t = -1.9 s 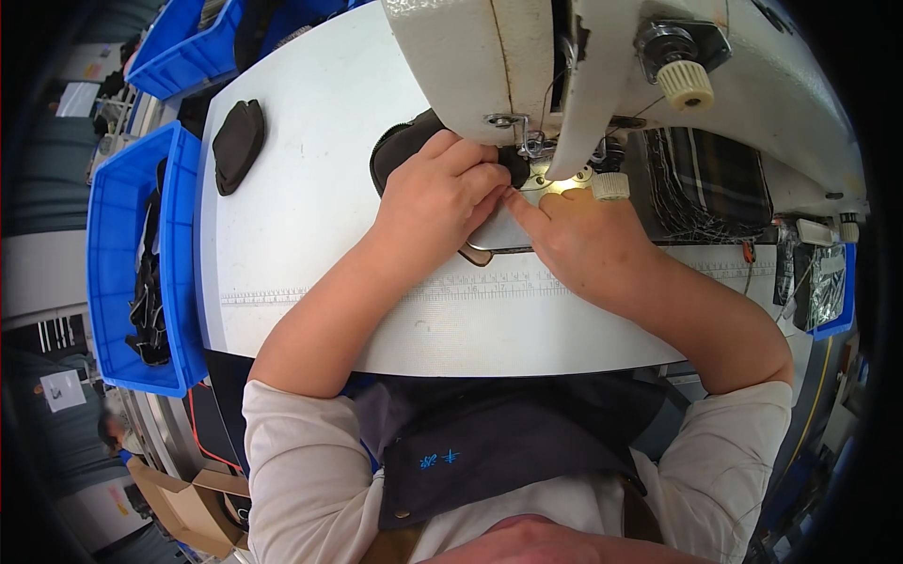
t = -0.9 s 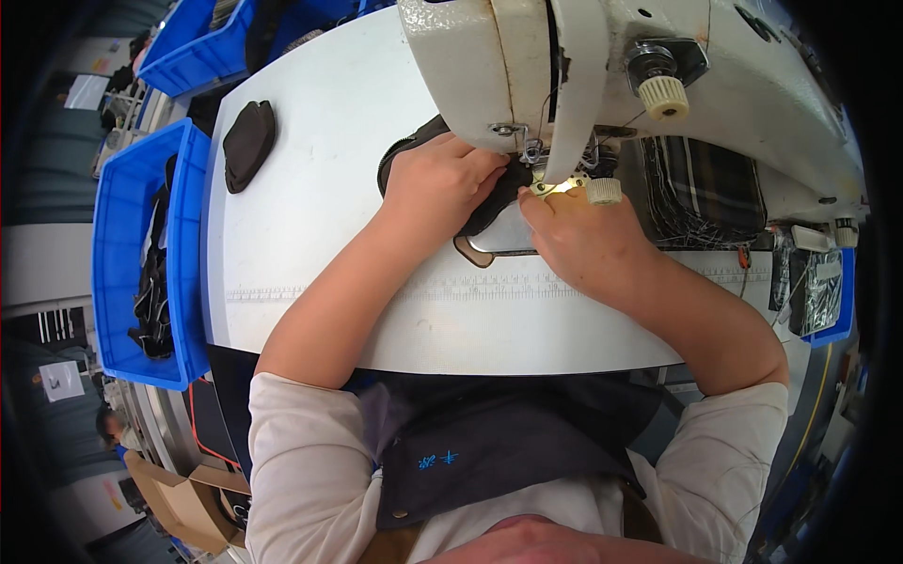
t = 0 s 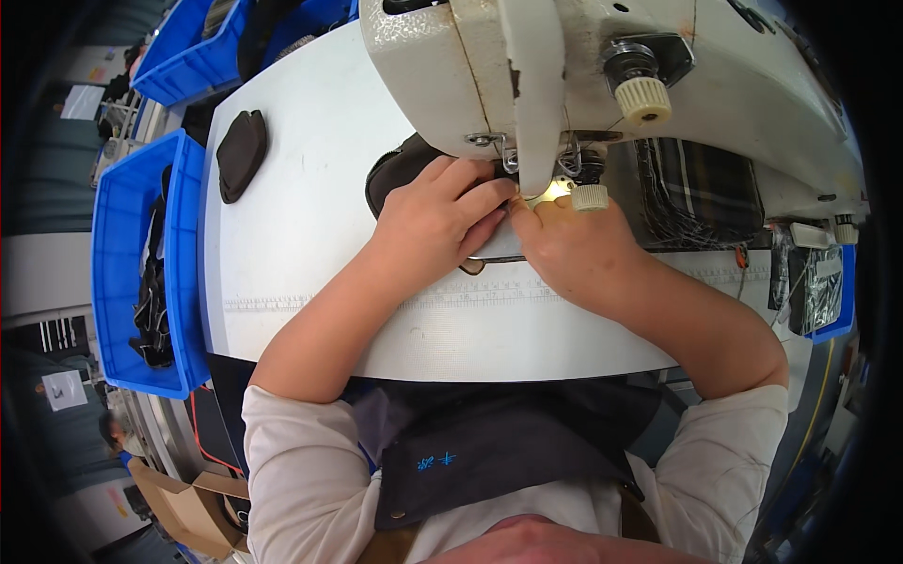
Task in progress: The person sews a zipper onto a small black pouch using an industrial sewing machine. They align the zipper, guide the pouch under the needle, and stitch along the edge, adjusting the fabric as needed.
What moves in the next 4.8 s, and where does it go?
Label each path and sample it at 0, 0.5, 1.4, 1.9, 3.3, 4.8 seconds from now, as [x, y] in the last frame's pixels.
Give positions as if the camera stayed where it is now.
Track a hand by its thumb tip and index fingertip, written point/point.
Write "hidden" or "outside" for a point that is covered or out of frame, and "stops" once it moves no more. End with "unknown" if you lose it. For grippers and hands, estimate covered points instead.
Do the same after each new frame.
black zippered pouch with plaid lining: [436, 188] [436, 184] [435, 188] [450, 213] [437, 198] [440, 197]
left hand: [490, 214]/[505, 189] [491, 200]/[504, 179] [488, 209]/[502, 176] [500, 205]/[504, 181] [478, 231]/[497, 190] [490, 228]/[513, 185]
right hand: [537, 231]/[526, 211] [542, 233]/[526, 204] [546, 221]/[529, 197] [557, 219]/[541, 202] [539, 237]/[514, 217] [540, 237]/[520, 220]

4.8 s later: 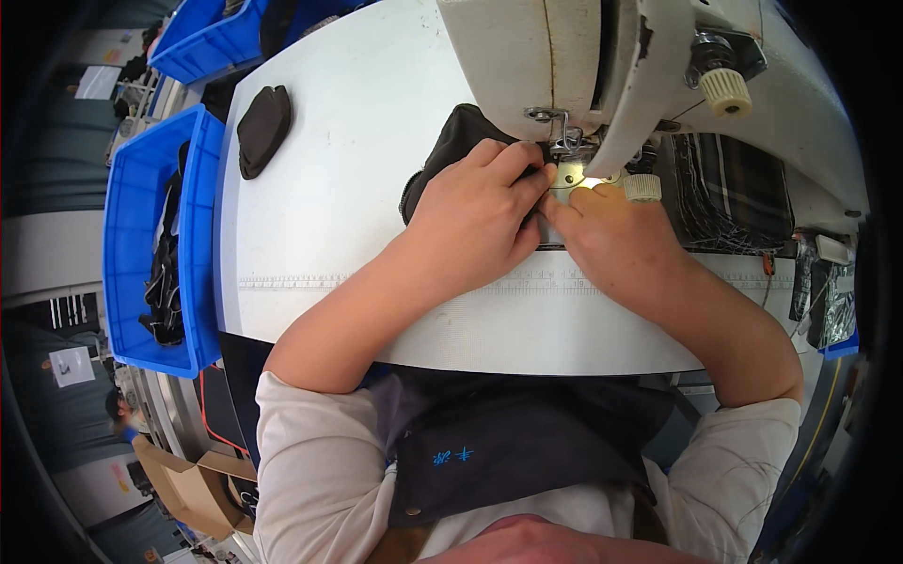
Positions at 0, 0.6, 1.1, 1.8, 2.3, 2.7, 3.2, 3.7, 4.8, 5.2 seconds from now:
black zippered pouch with plaid lining: [474, 180] [493, 201] [496, 202] [497, 195] [495, 193] [497, 194] [495, 186] [495, 184] [497, 171] [496, 171]
left hand: [525, 215]/[551, 172] [535, 231]/[549, 179] [548, 248]/[552, 177] [539, 264]/[551, 181] [517, 248]/[551, 202] [525, 228]/[550, 200] [529, 221]/[549, 190] [525, 221]/[547, 194] [540, 210]/[546, 177] [541, 210]/[546, 179]
right hand: [574, 228]/[554, 209] [585, 231]/[569, 208] [591, 237]/[575, 213] [581, 269]/[573, 247] [571, 286]/[560, 251] [565, 281]/[564, 258] [563, 261]/[561, 241] [567, 256]/[561, 229] [604, 221]/[580, 177] [623, 230]/[597, 190]

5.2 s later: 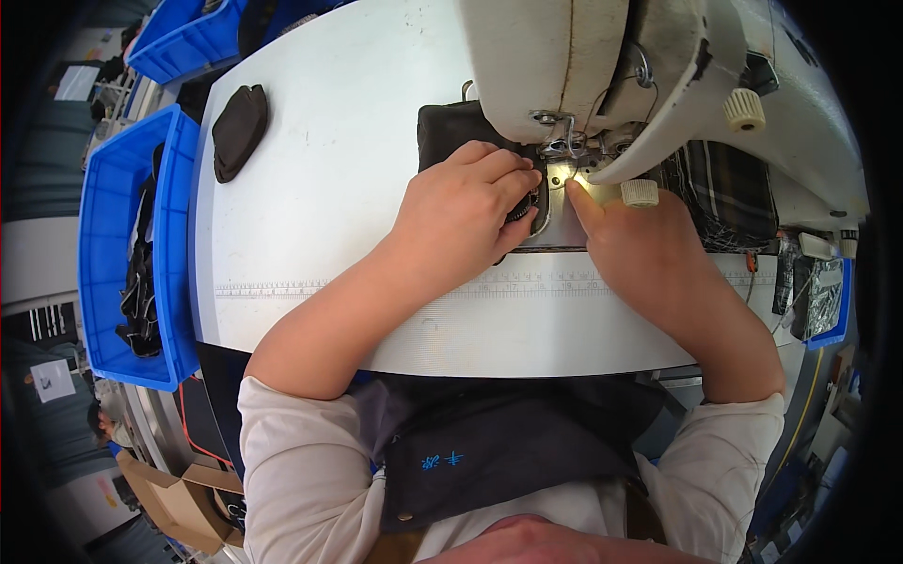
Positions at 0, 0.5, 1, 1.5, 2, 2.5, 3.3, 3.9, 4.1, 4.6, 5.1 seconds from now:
black zippered pouch with plaid lining: [480, 172] [480, 171] [479, 171] [475, 172] [478, 171] [480, 172] [477, 158] [473, 152] [476, 149] stops
left hand: [526, 212]/[530, 180] [496, 187]/[498, 177] [499, 222]/[496, 202] [514, 199]/[531, 185] [517, 217]/[534, 203] [523, 227]/[538, 207] [498, 195]/[512, 164] [490, 197]/[494, 174] [494, 196]/[486, 174] [491, 148]/[502, 137] [516, 195]/[533, 167]
right hand: [607, 230]/[581, 191] [579, 234]/[584, 225] [565, 263]/[545, 236] [564, 262]/[545, 231] [558, 262]/[548, 236] [559, 267]/[550, 245] [566, 255]/[547, 219] [559, 243]/[530, 212] [556, 205]/[547, 181] [556, 195]/[564, 202] [550, 193]/[562, 194]

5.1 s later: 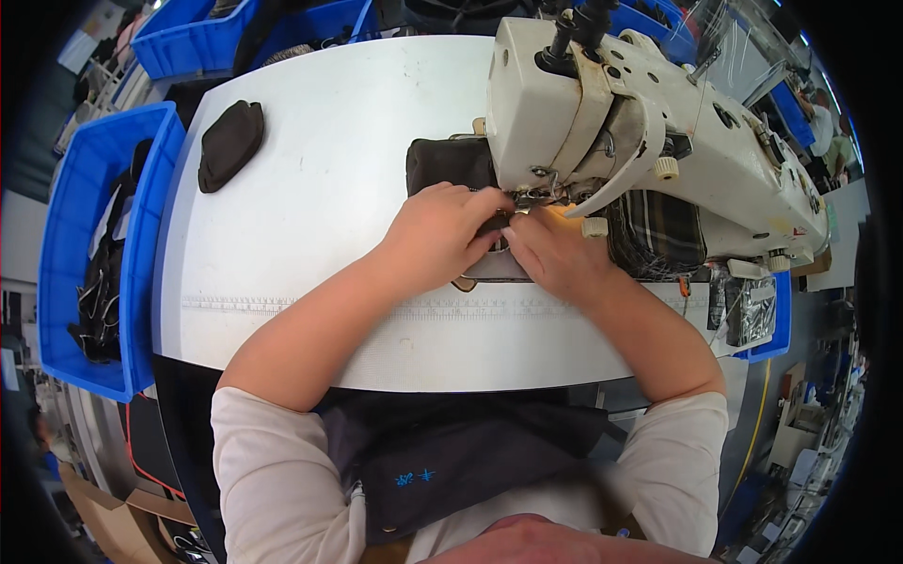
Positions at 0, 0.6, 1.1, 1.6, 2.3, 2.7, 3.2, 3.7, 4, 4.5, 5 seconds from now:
black zippered pouch with plaid lining: [459, 190] [454, 202] [453, 204] [454, 199] [444, 190] [447, 189] [440, 188] [442, 186] [443, 185] [444, 186] [435, 198]
left hand: [484, 235]/[502, 212] [474, 252]/[489, 235] [472, 255]/[491, 236] [472, 256]/[497, 239] [463, 255]/[497, 217] [477, 238]/[496, 223] [483, 239]/[499, 214] [478, 238]/[496, 223] [473, 236]/[490, 219] [472, 235]/[498, 219] [479, 242]/[499, 213]
right hand: [512, 235]/[523, 236] [510, 285]/[494, 257] [509, 285]/[495, 260] [511, 288]/[501, 266] [516, 272]/[503, 247] [513, 269]/[496, 250] [518, 264]/[503, 242] [522, 264]/[505, 238] [521, 268]/[504, 237] [516, 264]/[500, 242] [521, 260]/[510, 236]

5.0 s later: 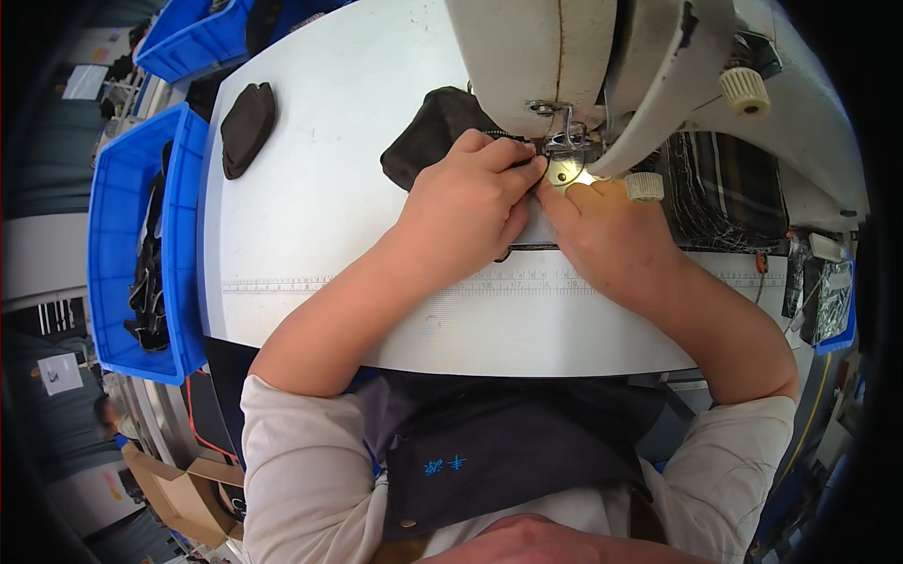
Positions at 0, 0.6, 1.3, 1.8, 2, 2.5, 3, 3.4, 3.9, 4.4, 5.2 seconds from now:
black zippered pouch with plaid lining: [460, 152] [460, 147] [461, 147] [466, 183] [465, 182] [466, 177] [468, 176] [473, 183] [471, 190] [472, 188] [474, 177]
left hand: [517, 200]/[538, 164] [508, 205]/[528, 179] [504, 202]/[529, 177] [528, 227]/[544, 182] [530, 225]/[543, 177] [498, 206]/[523, 167] [485, 228]/[509, 184] [499, 232]/[521, 206] [504, 227]/[522, 202] [514, 231]/[531, 211] [518, 211]/[538, 190]
right hand: [570, 219]/[554, 191] [566, 228]/[544, 203] [568, 231]/[542, 201] [585, 240]/[565, 217] [585, 236]/[565, 211] [562, 239]/[540, 211] [556, 249]/[534, 221] [543, 272]/[531, 255] [542, 283]/[539, 265] [550, 282]/[549, 262] [552, 269]/[542, 234]

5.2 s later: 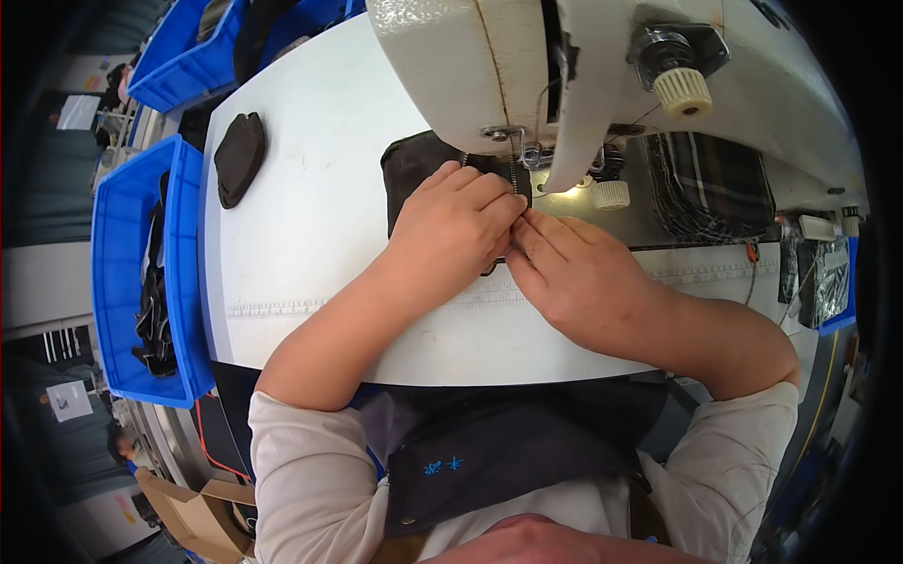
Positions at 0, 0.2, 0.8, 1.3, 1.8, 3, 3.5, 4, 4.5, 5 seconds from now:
black zippered pouch with plaid lining: [456, 195] [455, 195] [456, 194] [450, 181] [450, 180] [444, 173] [443, 177] [443, 175] stops
left hand: [502, 224]/[519, 202] [501, 225]/[520, 203] [506, 230]/[521, 205] [503, 210]/[513, 186] [503, 216]/[512, 194] [496, 190]/[500, 175] [496, 205]/[502, 179] [499, 197]/[506, 181] [499, 205]/[511, 187] [501, 209]/[513, 189]
right hand: [538, 278]/[526, 245] [542, 281]/[527, 250] [545, 282]/[526, 248] [544, 260]/[526, 227] [542, 260]/[528, 230] [549, 241]/[533, 213] [546, 250]/[521, 221] [543, 248]/[525, 224] stops

